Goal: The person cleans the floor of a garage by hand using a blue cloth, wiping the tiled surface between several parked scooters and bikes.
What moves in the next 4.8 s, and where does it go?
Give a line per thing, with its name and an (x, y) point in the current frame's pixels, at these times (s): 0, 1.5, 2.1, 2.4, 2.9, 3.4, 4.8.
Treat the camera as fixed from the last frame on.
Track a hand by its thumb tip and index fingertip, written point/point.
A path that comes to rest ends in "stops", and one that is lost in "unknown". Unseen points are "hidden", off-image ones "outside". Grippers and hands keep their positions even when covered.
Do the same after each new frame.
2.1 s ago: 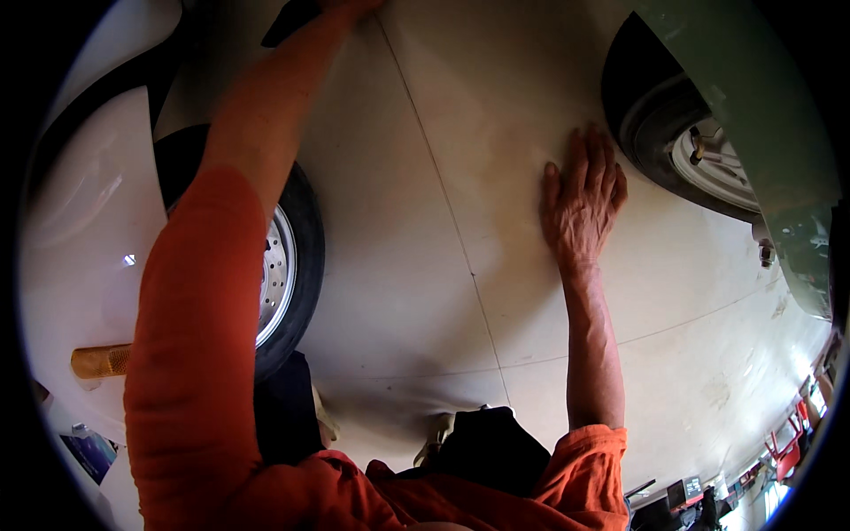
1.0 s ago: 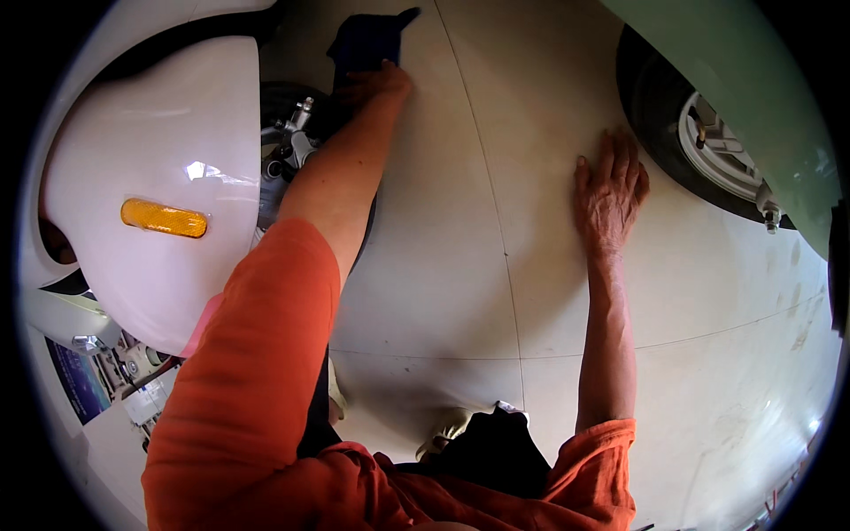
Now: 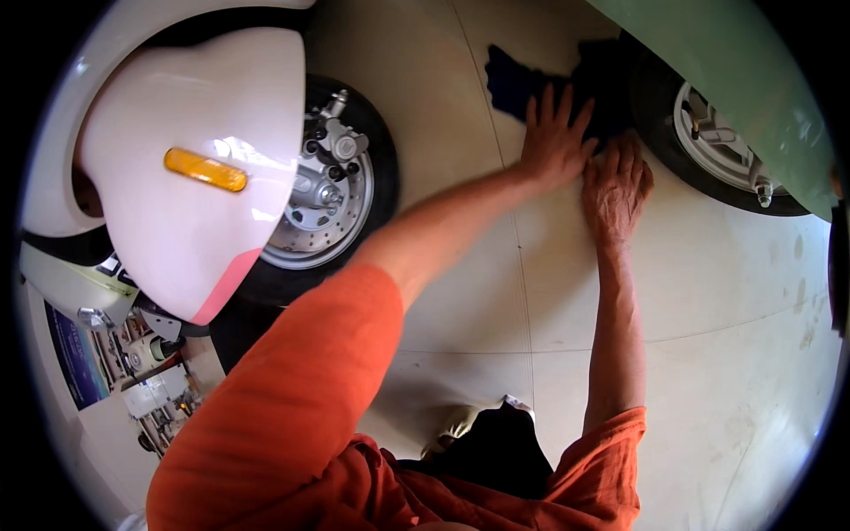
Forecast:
blue cloth: (558, 90) (393, 46) (485, 57) (524, 154) (452, 274) (441, 280) (591, 187)
left hand: (596, 144)/(590, 101) (415, 60)/(387, 56) (533, 77)/(511, 51) (551, 225)/(551, 174) (438, 316)/(436, 275) (422, 322)/(436, 306) unknown
right hand: (596, 160)/(616, 135) (584, 165)/(617, 139) (585, 157)/(612, 134) (593, 150)/(613, 130) (583, 180)/(606, 156) (441, 300)/(436, 272) (613, 205)/(627, 177)

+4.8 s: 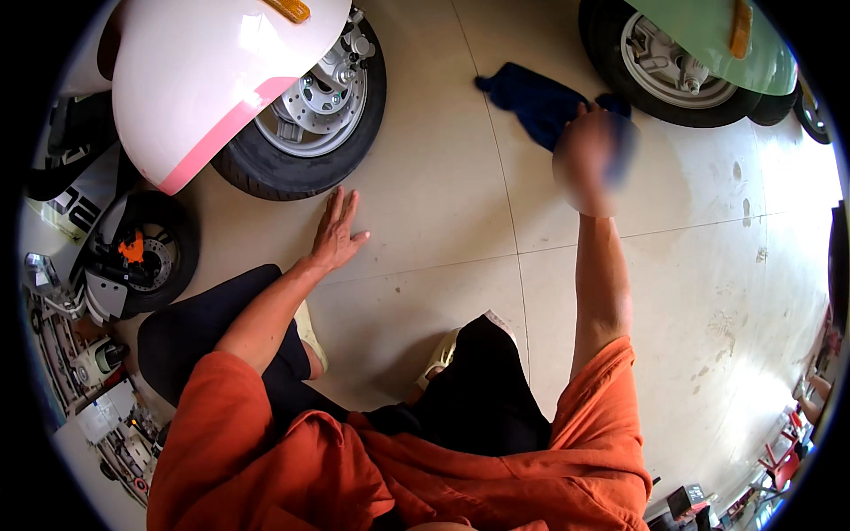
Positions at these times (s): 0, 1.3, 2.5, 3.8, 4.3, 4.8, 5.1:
blue cloth: (555, 114) (543, 145) (394, 175) (260, 216) (247, 254) (221, 176) (215, 147)
right hand: (575, 127)/(585, 106) (557, 154)/(573, 134) (380, 195)/(367, 174) (361, 202)/(372, 167) (344, 200)/(370, 175) (338, 211)/(366, 187) (334, 218)/(362, 194)

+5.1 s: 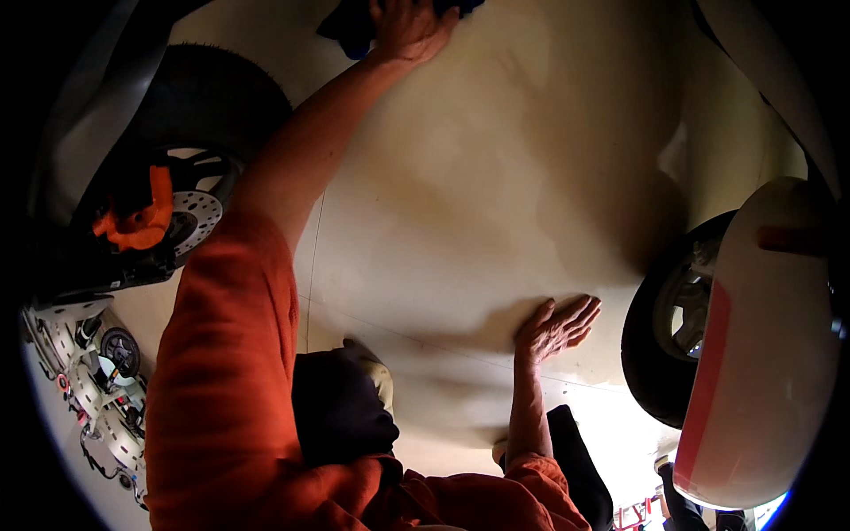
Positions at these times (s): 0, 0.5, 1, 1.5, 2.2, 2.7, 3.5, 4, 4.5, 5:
blue cloth: (385, 16) outside (619, 152) (684, 81) (690, 157) (667, 105) (640, 120) (704, 159) (668, 79) (518, 217)
left hand: (454, 14)/outside outside (627, 212)/(654, 180) (658, 63)/(651, 26) (688, 199)/(707, 191) (673, 145)/(687, 126) (644, 158)/(664, 142) (702, 207)/(716, 195) (647, 73)/(645, 51) (513, 266)/(536, 252)

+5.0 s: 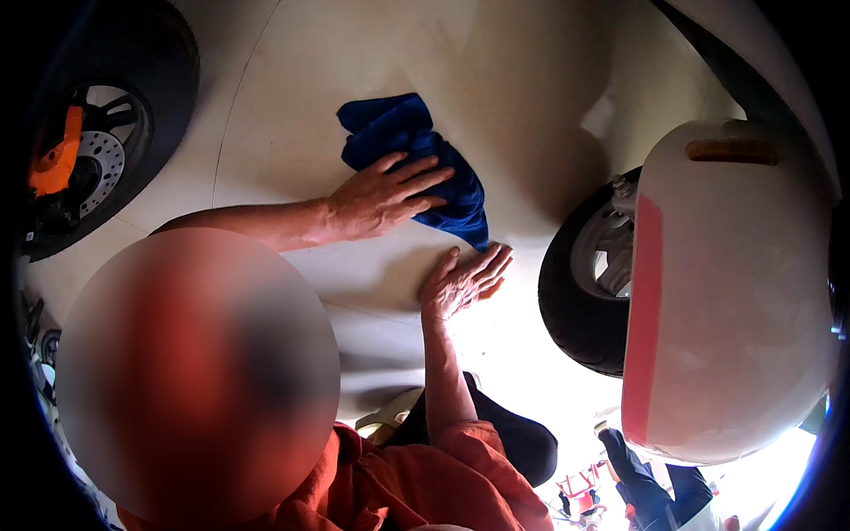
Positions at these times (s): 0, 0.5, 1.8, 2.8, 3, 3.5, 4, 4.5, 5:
blue cloth: (417, 162) (551, 54) (239, 174) (256, 179) (270, 111) (262, 143) (273, 155) (370, 15) (272, 90)
left hand: (413, 214)/(436, 198) (552, 72)/(565, 54) (258, 190)/(253, 154) (266, 193)/(272, 163) (280, 122)/(287, 90) (265, 148)/(276, 120) (281, 169)/(288, 137) outside (276, 112)/(279, 79)
right hand: (457, 249)/(502, 246) (443, 246)/(491, 241) (467, 240)/(503, 233) stops

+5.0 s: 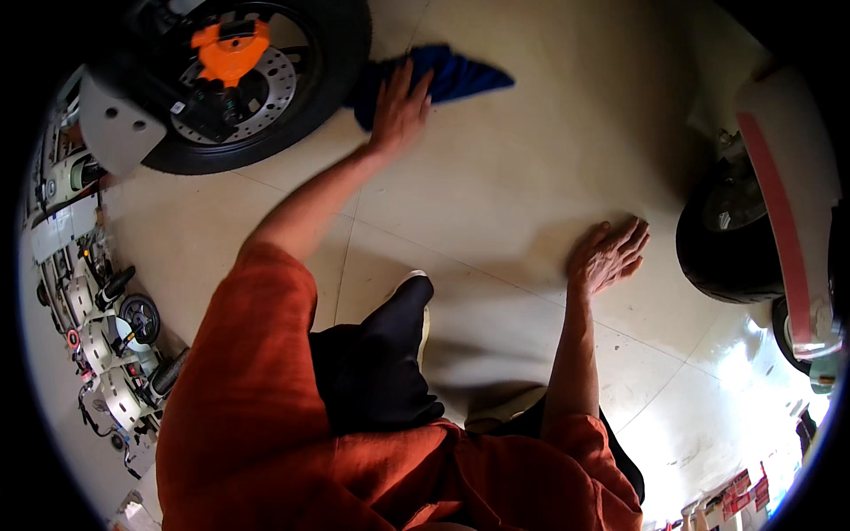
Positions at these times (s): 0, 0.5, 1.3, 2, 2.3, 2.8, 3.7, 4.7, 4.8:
blue cloth: (425, 80) (376, 196) (500, 218) (578, 177) (511, 81) (407, 158) (432, 73) (437, 152) (432, 151)
left hand: (429, 99)/(431, 71) (381, 213)/(385, 189) (500, 247)/(522, 238) (586, 215)/(609, 212) (525, 94)/(532, 68) (423, 175)/(421, 146) (441, 90)/(442, 62) (443, 178)/(459, 155) (434, 178)/(455, 157)

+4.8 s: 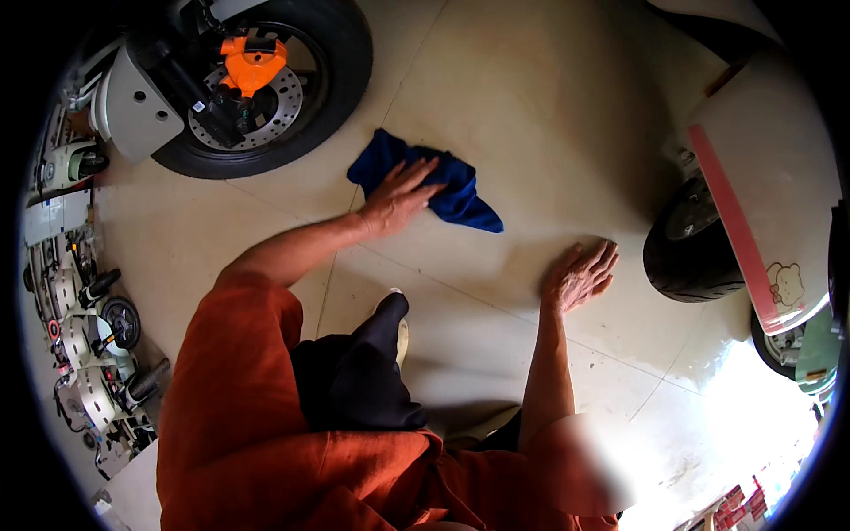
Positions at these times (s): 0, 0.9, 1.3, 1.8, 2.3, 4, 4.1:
blue cloth: (422, 178) (456, 178) (405, 103) (448, 180) (412, 215) (643, 97) (652, 106)
left hand: (423, 203)/(444, 185) (446, 163)/(443, 150) (319, 37)/(347, 25) (430, 179)/(437, 144) (420, 234)/(425, 197) (659, 83)/(656, 65) (673, 101)/(673, 83)

